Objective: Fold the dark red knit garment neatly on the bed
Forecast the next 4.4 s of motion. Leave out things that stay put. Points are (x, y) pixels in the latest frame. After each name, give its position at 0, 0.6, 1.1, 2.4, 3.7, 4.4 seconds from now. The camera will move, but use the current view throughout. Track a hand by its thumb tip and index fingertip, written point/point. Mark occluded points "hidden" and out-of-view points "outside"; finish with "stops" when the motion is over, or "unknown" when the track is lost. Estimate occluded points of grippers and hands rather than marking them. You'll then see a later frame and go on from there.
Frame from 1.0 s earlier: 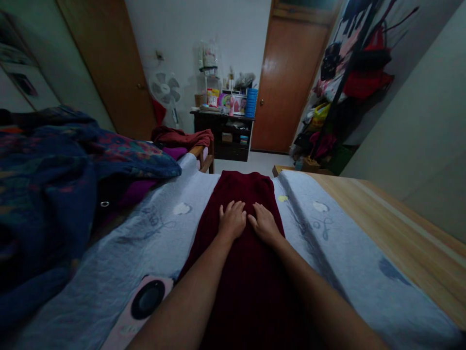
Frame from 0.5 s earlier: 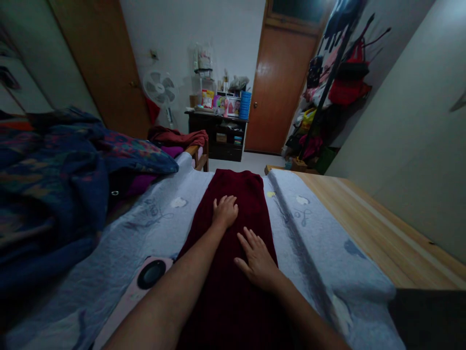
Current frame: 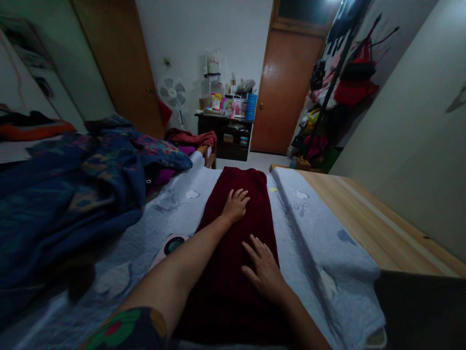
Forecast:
dark red knit garment: (237, 241) (237, 241) (237, 241) (238, 231) (237, 230) (238, 225)
left hand: (245, 207)/(251, 200) (230, 260)/(242, 255) (222, 293)/(232, 286) (214, 332)/(235, 291) (212, 307)/(226, 289) (223, 317)/(231, 281)
right hand: (244, 268)/(243, 244) (244, 270)/(241, 254) (240, 298)/(234, 288) (238, 346)/(231, 287) (238, 305)/(230, 277) (241, 304)/(230, 274)

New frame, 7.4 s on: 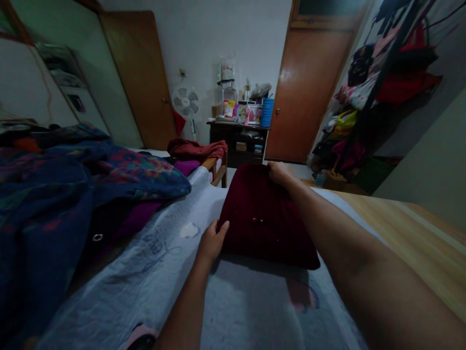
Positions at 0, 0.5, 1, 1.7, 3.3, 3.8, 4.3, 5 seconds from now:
dark red knit garment: (264, 217) (261, 221) (266, 220) (263, 218) (263, 218) (262, 218) (266, 232) outside
left hand: (228, 222)/(229, 221) (227, 223)/(227, 220) (235, 225)/(228, 217) (231, 223)/(226, 214) (233, 217)/(224, 213) unknown
right hand: (269, 173)/(267, 170) (258, 194)/(263, 188) (287, 203)/(287, 203) (284, 203)/(290, 195) (294, 214)/(290, 217) (290, 209)/(284, 209) (301, 224)/(294, 219) outside/(336, 323)

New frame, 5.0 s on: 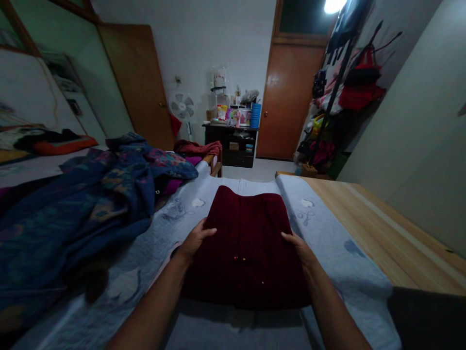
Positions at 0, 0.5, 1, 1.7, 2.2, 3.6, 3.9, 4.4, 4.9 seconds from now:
left hand: (217, 230)/(220, 216) (220, 236)/(220, 232) (217, 233)/(209, 223) (246, 253)/(250, 239) (246, 252)/(249, 239) stops

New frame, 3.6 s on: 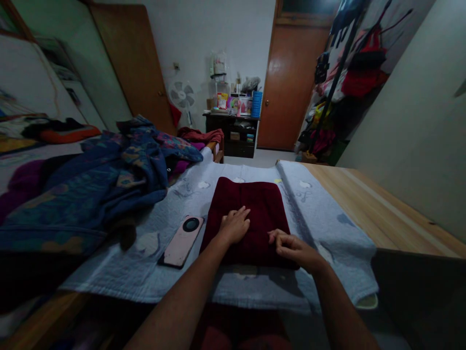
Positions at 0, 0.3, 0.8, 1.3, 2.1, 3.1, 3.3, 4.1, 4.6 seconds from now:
left hand: (248, 220)/(250, 211) (248, 220)/(249, 210) (248, 220)/(249, 210) (248, 220)/(249, 210) (247, 221)/(248, 209) (237, 201)/(238, 193) (237, 195)/(236, 188) (239, 194)/(244, 188) (245, 197)/(244, 190)
right hand: (277, 251)/(282, 255) (287, 263)/(294, 269) (284, 254)/(277, 255) (277, 284)/(263, 278) (253, 215)/(250, 206) (242, 198)/(243, 190) (242, 199)/(243, 190) (243, 199)/(244, 190) (253, 198)/(251, 191)

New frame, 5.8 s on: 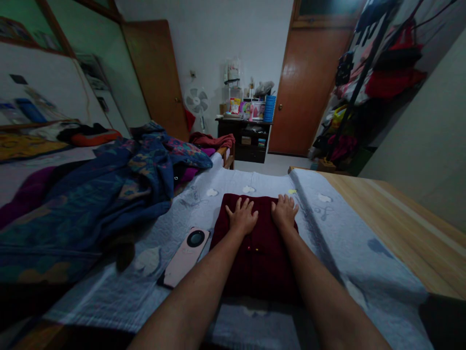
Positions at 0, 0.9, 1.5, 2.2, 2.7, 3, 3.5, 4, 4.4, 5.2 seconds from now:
left hand: (257, 212)/(254, 202) (253, 211)/(254, 202) (254, 210)/(254, 203) (252, 206)/(254, 201) stops
right hand: (274, 203)/(278, 197) (255, 208)/(253, 200) (255, 207)/(253, 200) (255, 206)/(253, 200) (255, 204)/(254, 200) (257, 201)/(261, 204) (273, 199)/(278, 204) (256, 210)/(253, 203) (254, 207)/(252, 200) (256, 206)/(254, 203)

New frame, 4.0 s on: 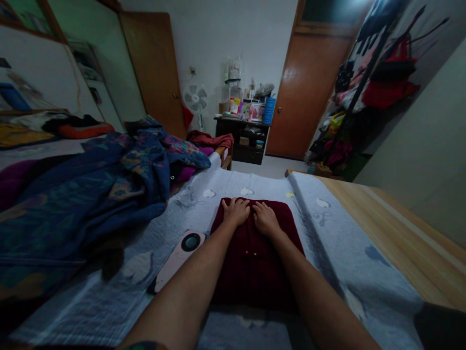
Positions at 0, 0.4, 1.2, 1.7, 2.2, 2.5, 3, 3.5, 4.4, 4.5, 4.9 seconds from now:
left hand: (248, 207)/(250, 201) (248, 208)/(251, 201) (248, 207)/(251, 202) (248, 207)/(250, 202) (248, 204)/(248, 205) (249, 201)/(244, 199) (238, 197)/(239, 193) (251, 212)/(254, 204) stops
right hand: (254, 213)/(252, 206) (253, 210)/(250, 203) (255, 210)/(252, 206) (254, 214)/(252, 205) (254, 214)/(252, 205) (254, 213)/(251, 206) (254, 213)/(251, 205) (253, 213)/(251, 204) (254, 204)/(256, 205) (257, 204)/(259, 206) (282, 205)/(284, 204)

